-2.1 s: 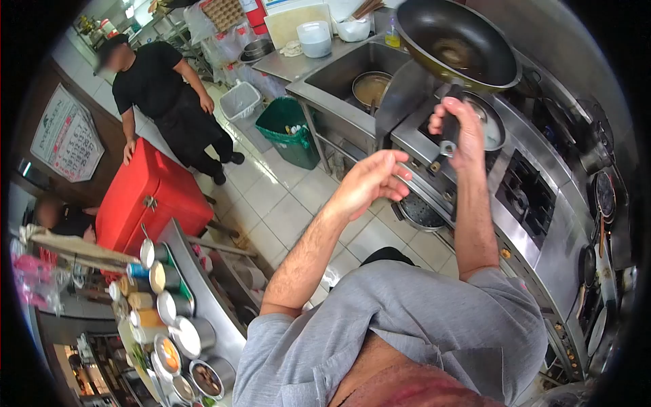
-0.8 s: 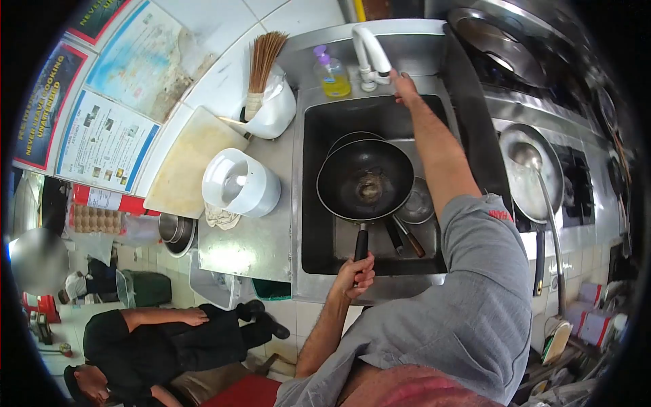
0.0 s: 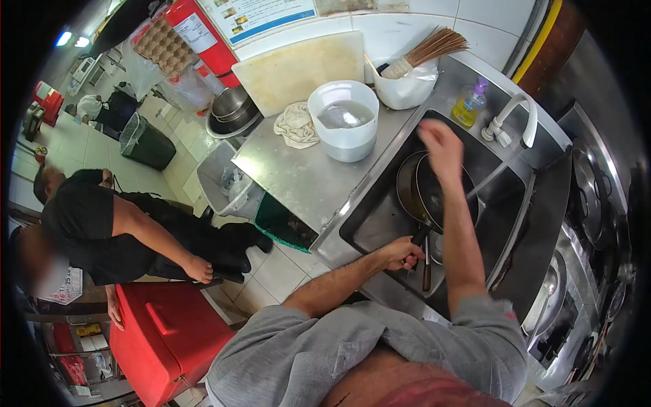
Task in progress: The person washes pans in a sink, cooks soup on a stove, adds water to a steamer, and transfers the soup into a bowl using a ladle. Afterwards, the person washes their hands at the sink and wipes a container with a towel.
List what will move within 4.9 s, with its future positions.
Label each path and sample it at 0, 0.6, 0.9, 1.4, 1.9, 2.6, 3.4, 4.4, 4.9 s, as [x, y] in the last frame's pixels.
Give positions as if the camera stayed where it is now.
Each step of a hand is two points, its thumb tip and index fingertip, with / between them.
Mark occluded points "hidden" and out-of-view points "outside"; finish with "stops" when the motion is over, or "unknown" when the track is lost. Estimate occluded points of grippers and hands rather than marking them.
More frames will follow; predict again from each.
black frying pan with olive exterior: [439, 193] [416, 197] [415, 199] [414, 196] [446, 183] [458, 194] [453, 202] [450, 204] [448, 199]
green scouring sponge: hidden hidden hidden [338, 106] [422, 203] [442, 208] [433, 173] [421, 162] [430, 163]
left hand: [423, 256]/[418, 248] [400, 267]/[395, 256] [402, 270]/[398, 260] [397, 271]/[393, 260] [412, 262]/[409, 250] [419, 266]/[415, 255] [418, 275]/[415, 264] stops
right hand: [423, 132]/[423, 125] [339, 117]/[329, 108] [358, 135]/[356, 130] [342, 112]/[326, 100] [418, 209]/[416, 204] [452, 205]/[452, 202] [441, 183]/[444, 174] [432, 174]/[435, 162] [441, 173]/[439, 162]

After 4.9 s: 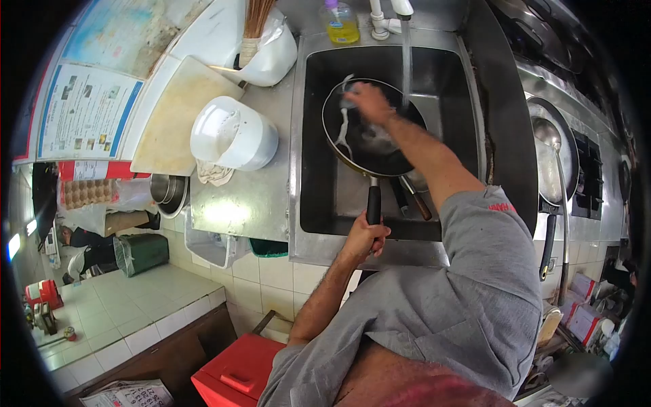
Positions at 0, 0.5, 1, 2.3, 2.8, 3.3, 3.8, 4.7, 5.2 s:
black frying pan with olive exterior: [370, 130] [362, 130] [385, 119] [388, 86] [405, 111] [329, 118] [380, 137] hidden hidden
green scouring sponge: [350, 100] [349, 110] [228, 130] [228, 130] [228, 130] [228, 130] [228, 130] hidden hidden
left hand: [389, 232]/[379, 222] [382, 216]/[377, 202] [397, 206]/[395, 197] [395, 205]/[386, 191] [409, 205]/[408, 194] [345, 212]/[333, 201] [397, 188]/[389, 190] [515, 237]/[497, 213] [527, 388]/[531, 384]
right hand: [359, 104]/[348, 97] [344, 98]/[337, 108] [362, 58]/[358, 52] [426, 88]/[426, 90] [419, 45]/[423, 44] [452, 206]/[448, 196] [459, 312]/[461, 306] [461, 403]/[461, 401] outside

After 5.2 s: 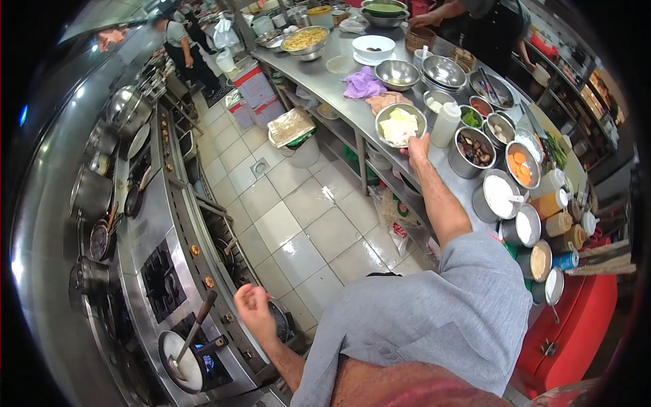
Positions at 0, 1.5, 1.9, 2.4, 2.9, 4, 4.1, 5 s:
long steel ladle with wooden handle: [191, 336] [187, 332] [192, 344] [189, 345] [200, 353] [197, 351] [198, 352] [200, 347]
small steel bowl: [401, 125] [160, 376] outside outside [260, 404] [270, 401] stops
left hand: [258, 289]/[251, 285] [159, 387]/[160, 388] outside outside outside outside outside outside
right hand: [410, 138]/[417, 131] [206, 334]/[199, 331] [208, 338]/[200, 334] [214, 340]/[202, 335] [231, 355]/[216, 347] [230, 355]/[209, 354] [226, 355]/[206, 355] outside

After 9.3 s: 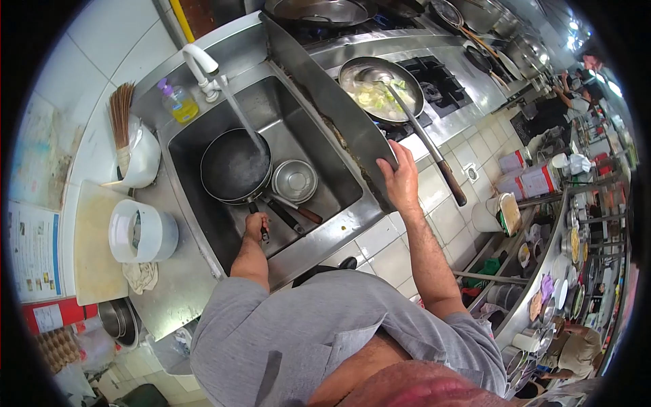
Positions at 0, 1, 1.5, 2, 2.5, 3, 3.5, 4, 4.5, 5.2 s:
black frying pan with olive exterior: [236, 166] [237, 170] [266, 169] [261, 172] [241, 168] [238, 166] [239, 166] [243, 162] stops
long steel ladle with wooden handle: [417, 127] [430, 144] [430, 133] [420, 147] [416, 131] [404, 123] [407, 131] stops
left hand: [266, 214]/[264, 216] [263, 214]/[262, 222] [286, 213]/[280, 219] [278, 211]/[272, 218] [265, 213]/[263, 217] stops
right hand: [383, 161]/[392, 142] [441, 214]/[448, 186] [446, 193]/[449, 173] [439, 229]/[447, 200] [429, 204]/[440, 180] [423, 192]/[431, 169] [394, 226]/[392, 222] [409, 171]/[406, 171] [415, 161]/[413, 162] [416, 162]/[413, 162]

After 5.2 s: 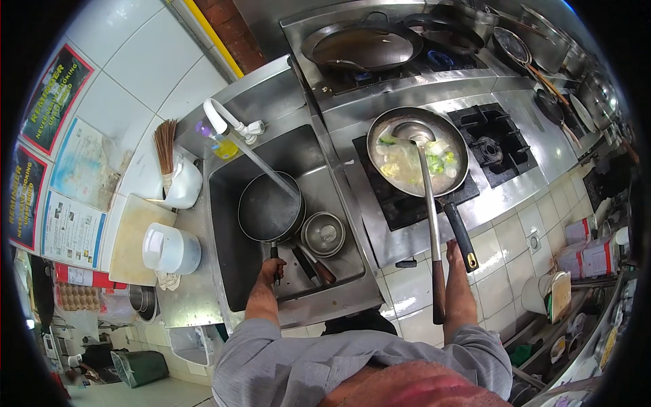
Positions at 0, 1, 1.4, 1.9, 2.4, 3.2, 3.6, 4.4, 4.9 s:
black frying pan with olive exterior: [272, 208] [271, 208] [266, 209] [259, 211] [262, 208] [257, 200] [242, 194] [235, 221] [322, 359]
left hand: [284, 262]/[280, 263] [284, 262]/[281, 264] [283, 261]/[280, 264] [282, 258]/[280, 259] [285, 254]/[280, 259] [275, 256]/[271, 254] [257, 256]/[254, 254] [253, 289]/[251, 287] outside
right hand: [459, 234]/[456, 234] [456, 233]/[454, 230] [416, 296]/[419, 282] [303, 313]/[302, 306] [283, 222]/[294, 223] [285, 219]/[286, 216] [274, 212]/[275, 208] [275, 231]/[275, 226] [348, 335]/[368, 286]

